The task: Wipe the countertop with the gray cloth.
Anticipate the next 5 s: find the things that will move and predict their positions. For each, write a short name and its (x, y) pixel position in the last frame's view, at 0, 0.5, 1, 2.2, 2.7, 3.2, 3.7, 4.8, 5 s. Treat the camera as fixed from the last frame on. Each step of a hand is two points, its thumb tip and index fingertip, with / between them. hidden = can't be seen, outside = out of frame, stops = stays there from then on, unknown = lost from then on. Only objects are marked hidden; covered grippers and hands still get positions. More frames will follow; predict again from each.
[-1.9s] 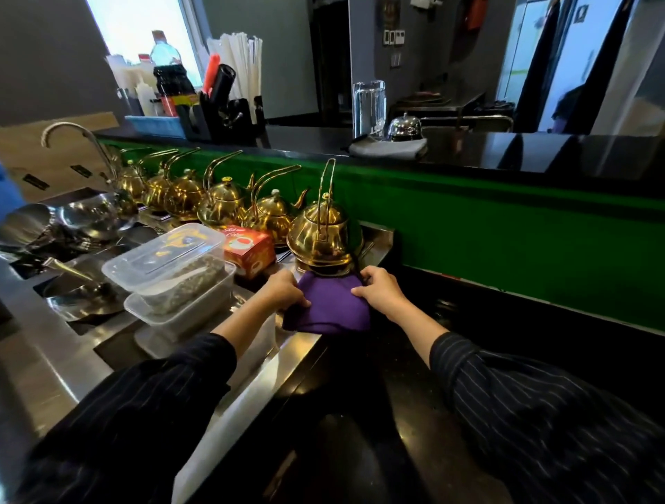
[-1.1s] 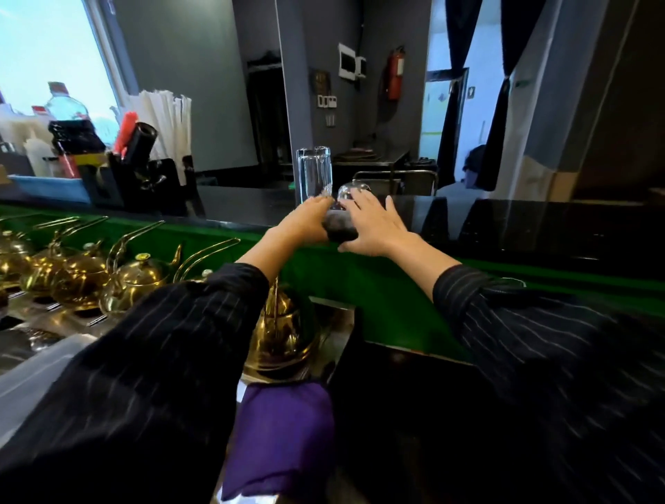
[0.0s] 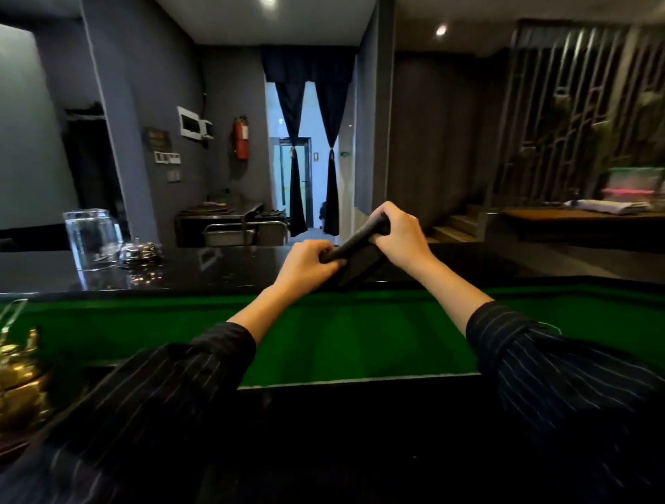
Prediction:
gray cloth: (355, 244) (455, 270) (463, 260) (495, 259) (462, 258) (421, 248) (441, 250) (385, 274) (449, 268)
left hand: (340, 264)/(331, 269) (437, 271)/(434, 266) (430, 265)/(428, 260) (442, 263)/(432, 263) (430, 262)/(431, 262) (420, 262)/(424, 256) (383, 270)/(375, 264) (359, 291)/(356, 270) (313, 297)/(314, 269)
right hand: (374, 236)/(372, 225) (461, 250)/(450, 243) (457, 255)/(449, 255) (480, 255)/(471, 246) (460, 257)/(449, 246) (415, 244)/(410, 237) (438, 250)/(436, 247) (366, 265)/(354, 260) (425, 258)/(421, 256)

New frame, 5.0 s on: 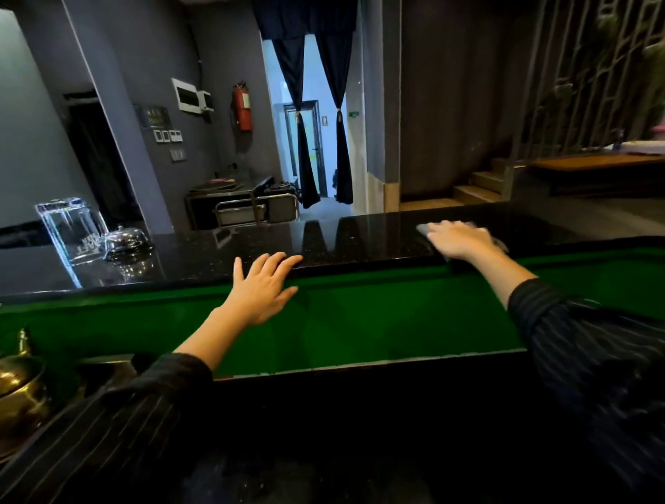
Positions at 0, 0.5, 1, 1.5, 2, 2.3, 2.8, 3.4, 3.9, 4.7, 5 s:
gray cloth: (459, 240) (331, 256) (378, 226) (285, 237) (345, 225) (249, 236) (280, 233) (174, 255) (138, 266) (188, 269) (324, 260)
left hand: (298, 285)/(299, 252) (294, 296)/(285, 256) (263, 268)/(277, 248) (264, 266)/(280, 247) (267, 269)/(281, 246) (273, 270)/(279, 248) (203, 307)/(196, 264) (189, 322)/(191, 264) (115, 340)/(103, 275) (142, 312)/(128, 255) (224, 317)/(218, 259)
right hand: (430, 230)/(426, 227) (293, 254)/(294, 247) (358, 223)/(370, 217) (271, 235)/(274, 230) (318, 214)/(340, 217) (229, 229)/(240, 235) (280, 235)/(273, 234) (171, 256)/(164, 248) (120, 273)/(118, 263) (146, 276)/(151, 269) (294, 256)/(300, 252)

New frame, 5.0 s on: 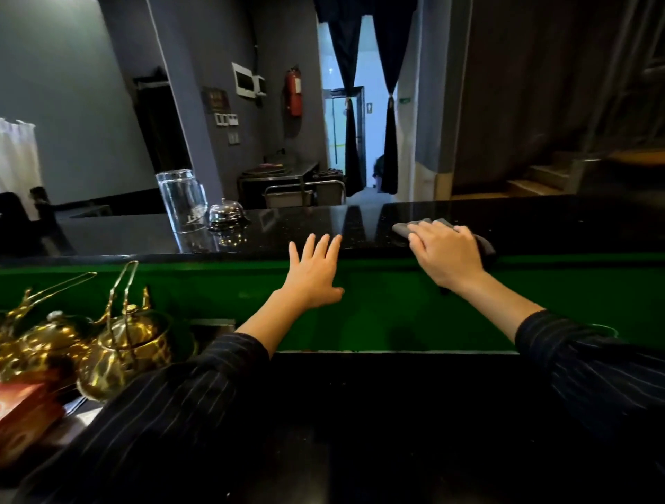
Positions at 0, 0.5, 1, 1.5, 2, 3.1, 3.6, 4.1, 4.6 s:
gray cloth: (445, 240) (407, 248) (637, 232) (507, 219) (621, 210) (617, 215) (614, 232) (547, 230) (406, 233)
left hand: (341, 291)/(335, 233) (340, 280)/(335, 238) (503, 233)/(490, 223) (500, 227)/(493, 215) (503, 229)/(497, 219) (500, 228)/(499, 219) (439, 232)/(436, 221) (397, 241)/(393, 229) (345, 247)/(344, 230)
right hand: (416, 234)/(413, 232) (385, 246)/(382, 242) (632, 218)/(609, 214) (500, 227)/(477, 211) (609, 215)/(589, 199) (584, 215)/(594, 205) (605, 221)/(587, 209) (509, 222)/(529, 215) (379, 224)/(383, 239)

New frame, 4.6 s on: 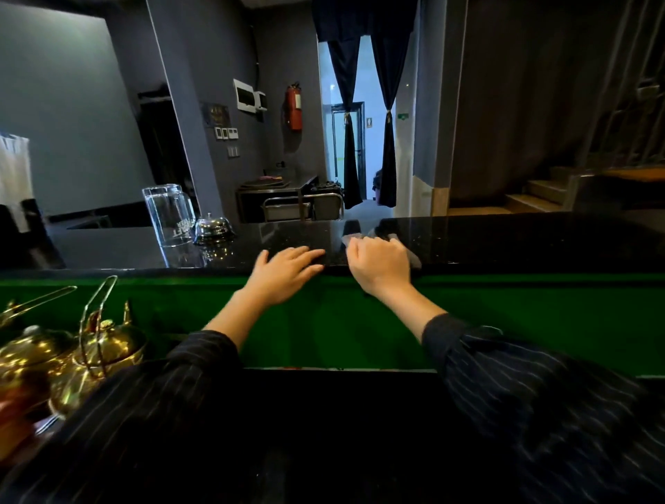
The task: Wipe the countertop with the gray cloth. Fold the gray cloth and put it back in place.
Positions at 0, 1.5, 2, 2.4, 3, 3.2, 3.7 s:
gray cloth: (381, 251) (370, 232) (238, 251) (249, 268) (229, 309) (199, 292) (166, 260)
left hand: (319, 265)/(321, 247) (229, 296)/(221, 249) (220, 297)/(217, 244) (197, 282)/(199, 271) (210, 296)/(222, 279) (173, 279)/(178, 262) (141, 256)/(136, 245)
right hand: (354, 243)/(359, 257) (342, 226)/(362, 221) (219, 257)/(225, 252) (248, 285)/(224, 249) (232, 322)/(253, 254) (222, 330)/(242, 294) (193, 258)/(196, 237)

